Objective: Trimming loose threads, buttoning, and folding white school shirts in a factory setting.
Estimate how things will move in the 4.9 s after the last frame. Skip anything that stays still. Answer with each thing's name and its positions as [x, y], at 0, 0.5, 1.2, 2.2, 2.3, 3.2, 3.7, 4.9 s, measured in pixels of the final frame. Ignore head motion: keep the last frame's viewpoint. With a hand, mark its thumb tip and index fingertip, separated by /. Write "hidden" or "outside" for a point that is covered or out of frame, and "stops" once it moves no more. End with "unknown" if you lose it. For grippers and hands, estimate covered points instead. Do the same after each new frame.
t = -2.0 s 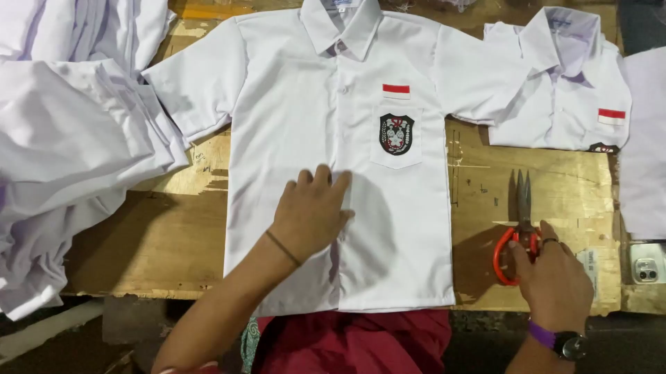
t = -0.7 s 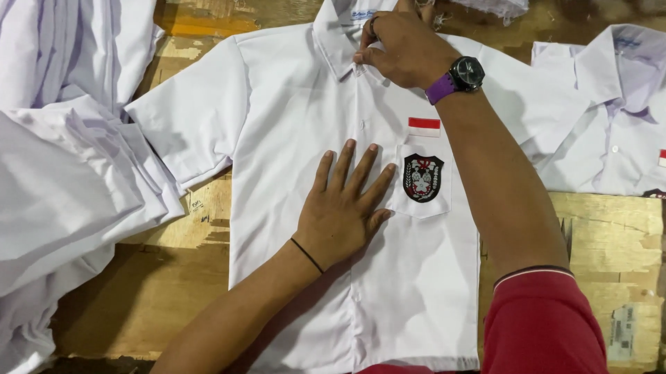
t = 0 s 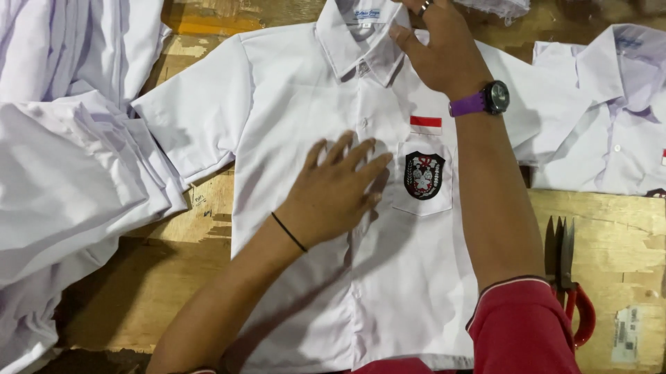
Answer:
left hand: [375, 193]/[387, 154] [344, 5]/[339, 7] outside/[334, 3] outside [358, 11]/outside [352, 25]/[345, 26] [349, 3]/[331, 16] [345, 9]/outside
right hand: [394, 28]/[393, 4] [397, 12]/outside outside/[423, 27] outside outside [367, 49]/[368, 51] [363, 49]/[368, 57] [398, 6]/outside

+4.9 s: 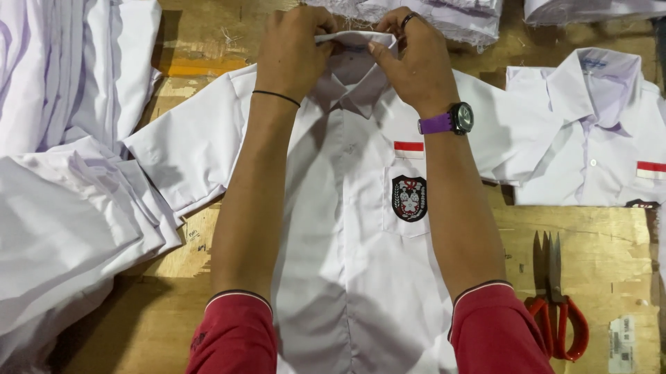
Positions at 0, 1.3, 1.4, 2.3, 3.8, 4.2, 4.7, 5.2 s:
left hand: [325, 48]/[335, 33] [291, 51]/[297, 44] [287, 51]/[295, 50] [278, 48]/[297, 48] [311, 59]/[306, 53] [310, 86]/[322, 52] [305, 53]/[293, 68] unknown
right hand: [373, 45]/[379, 35] [355, 39]/[354, 49] [347, 38]/[355, 50] [344, 40]/[345, 27] [319, 78]/[329, 85] [379, 57]/[397, 44] [387, 37]/[389, 29] [421, 32]/[431, 41]

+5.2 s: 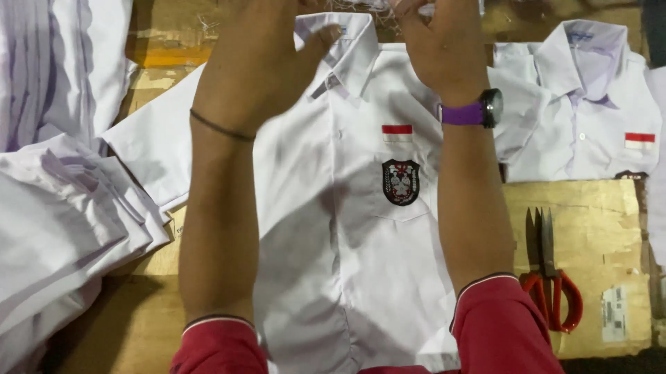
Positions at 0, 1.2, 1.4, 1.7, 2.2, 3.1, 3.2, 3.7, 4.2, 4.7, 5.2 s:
white short-sleeved school shirt with crest pocket: [337, 203] [339, 215] [339, 208] [339, 208] [339, 208] [339, 204] [339, 205] [343, 216] [370, 284] outside [348, 259]
right hand: [405, 2]/[415, 11] [378, 201]/[391, 151] [381, 164]/[374, 136] [367, 147]/[358, 110] [361, 103]/[371, 67] [454, 24]/[459, 40] [455, 23]/[457, 37] outside/[581, 17] outside outside [479, 373]/[476, 352]

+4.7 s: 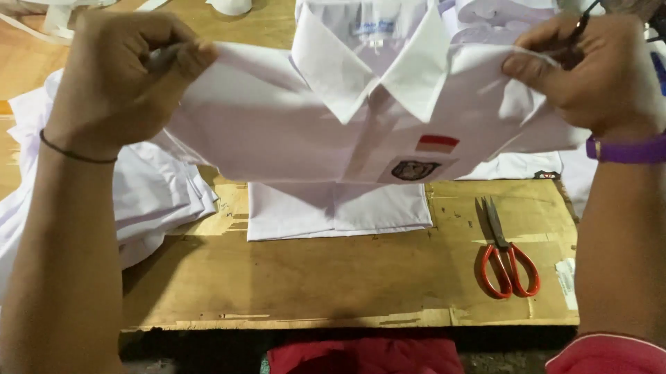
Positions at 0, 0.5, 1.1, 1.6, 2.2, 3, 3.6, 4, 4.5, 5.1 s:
white short-sleeved school shirt with crest pocket: [346, 177] [344, 256] [344, 271] [347, 271] [346, 276] [351, 275] [346, 273] [350, 272] [356, 272] [343, 242]
left hand: [212, 45]/[194, 71] [260, 328]/[253, 320] outside/[243, 372] outside/[244, 359] [232, 370]/[249, 362] [379, 350]/[364, 290] [352, 295]/[352, 285] [332, 283]/[333, 286] [286, 360]/[285, 342] [211, 170]/[180, 192]
right hand: [504, 62]/[518, 55] [452, 317]/[449, 304] [459, 343]/[462, 342] [452, 342]/[441, 331] [455, 344]/[441, 328] [453, 344]/[442, 330] [455, 344]/[446, 331] [454, 344]/[445, 332] [460, 333]/[457, 328] [492, 174]/[499, 191]

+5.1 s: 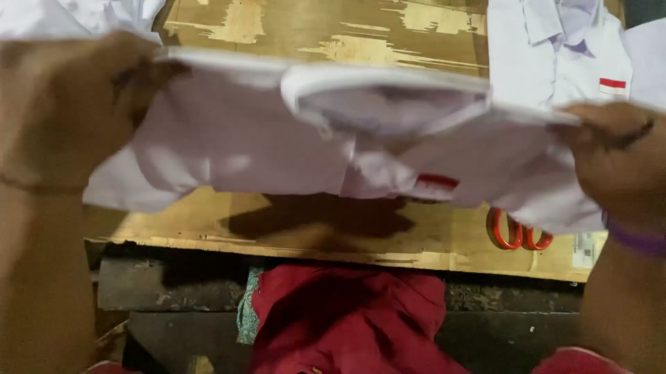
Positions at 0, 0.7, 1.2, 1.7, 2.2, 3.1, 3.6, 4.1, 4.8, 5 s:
white short-sleeved school shirt with crest pocket: [349, 171] [347, 67] [346, 12] [377, 113] [376, 110] [367, 139] [351, 126] [348, 128] stops

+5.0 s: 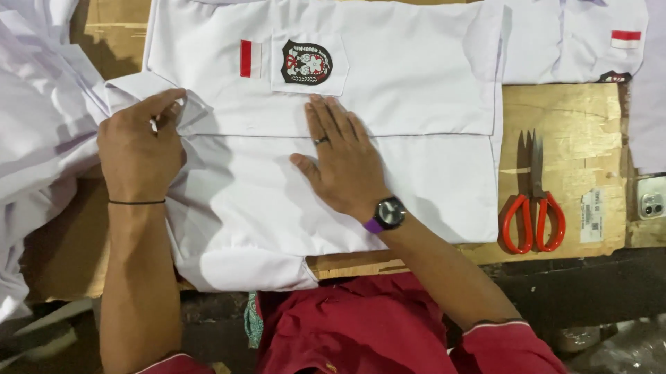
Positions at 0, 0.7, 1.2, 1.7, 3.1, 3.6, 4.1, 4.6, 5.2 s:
left hand: [164, 113]/[181, 95] [192, 114]/[166, 74] [195, 122]/[169, 78] [190, 121]/[179, 81] [190, 123]/[197, 102] [199, 128]/[193, 86] [187, 9]/[168, 7] [167, 3]/[161, 9] [161, 1]/[154, 9]
right hand: [293, 157]/[309, 105] [475, 123]/[504, 105] [500, 95]/[497, 100] [491, 38]/[513, 36] [362, 98]/[376, 51] [444, 95]/[472, 62] [280, 64]/[291, 23] [432, 35]/[457, 5] [358, 64]/[375, 23]

